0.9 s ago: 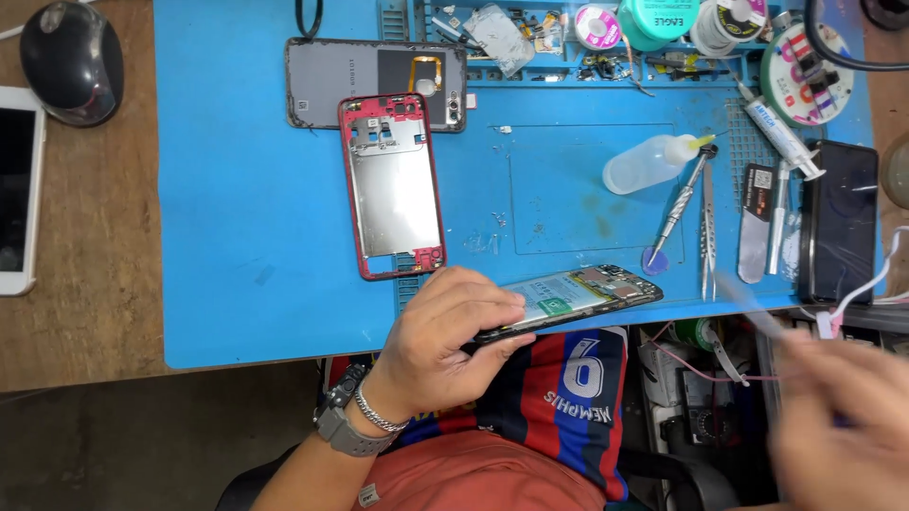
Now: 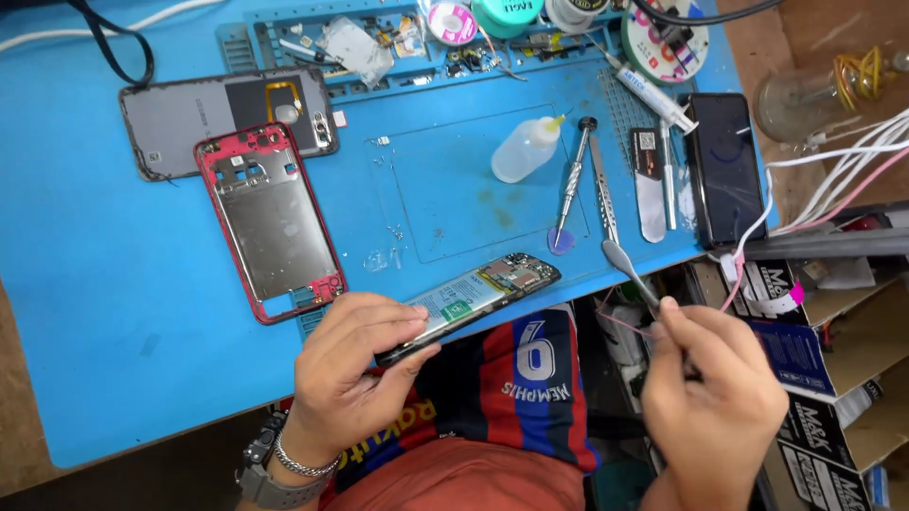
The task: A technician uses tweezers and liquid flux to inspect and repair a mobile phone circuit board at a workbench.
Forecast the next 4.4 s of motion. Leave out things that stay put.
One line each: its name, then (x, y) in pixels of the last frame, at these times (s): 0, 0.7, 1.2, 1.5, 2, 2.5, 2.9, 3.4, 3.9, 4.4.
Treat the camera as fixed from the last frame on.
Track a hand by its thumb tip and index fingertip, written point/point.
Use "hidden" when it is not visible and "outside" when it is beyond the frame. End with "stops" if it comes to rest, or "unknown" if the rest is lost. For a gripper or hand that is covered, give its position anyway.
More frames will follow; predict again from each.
opened black phone with exposed battery and circuit board: (469, 308) (467, 306) (452, 304) (461, 305) (468, 307) (512, 353) (557, 350) (561, 354) (387, 389) (412, 421)
gray spatula-like pry tool: (646, 294) (446, 387) (458, 392) (459, 369) (649, 268) (643, 364) (584, 429) (715, 335) (600, 336) (512, 376)
left hand: (434, 350)/(422, 325) (440, 347)/(421, 327) (424, 354)/(411, 328) (427, 351)/(416, 327) (424, 337)/(420, 325) (520, 377)/(535, 365) (575, 405)/(596, 366) (581, 369)/(610, 328) (444, 405)/(394, 320) (468, 416)/(397, 377)
right hand: (661, 317)/(665, 310) (485, 419)/(477, 395) (489, 418)/(472, 401) (484, 388)/(474, 371) (658, 300)/(656, 278) (638, 376)/(656, 350) (600, 445)/(610, 430) (712, 343)/(728, 339) (600, 362)/(608, 335) (520, 417)/(520, 371)

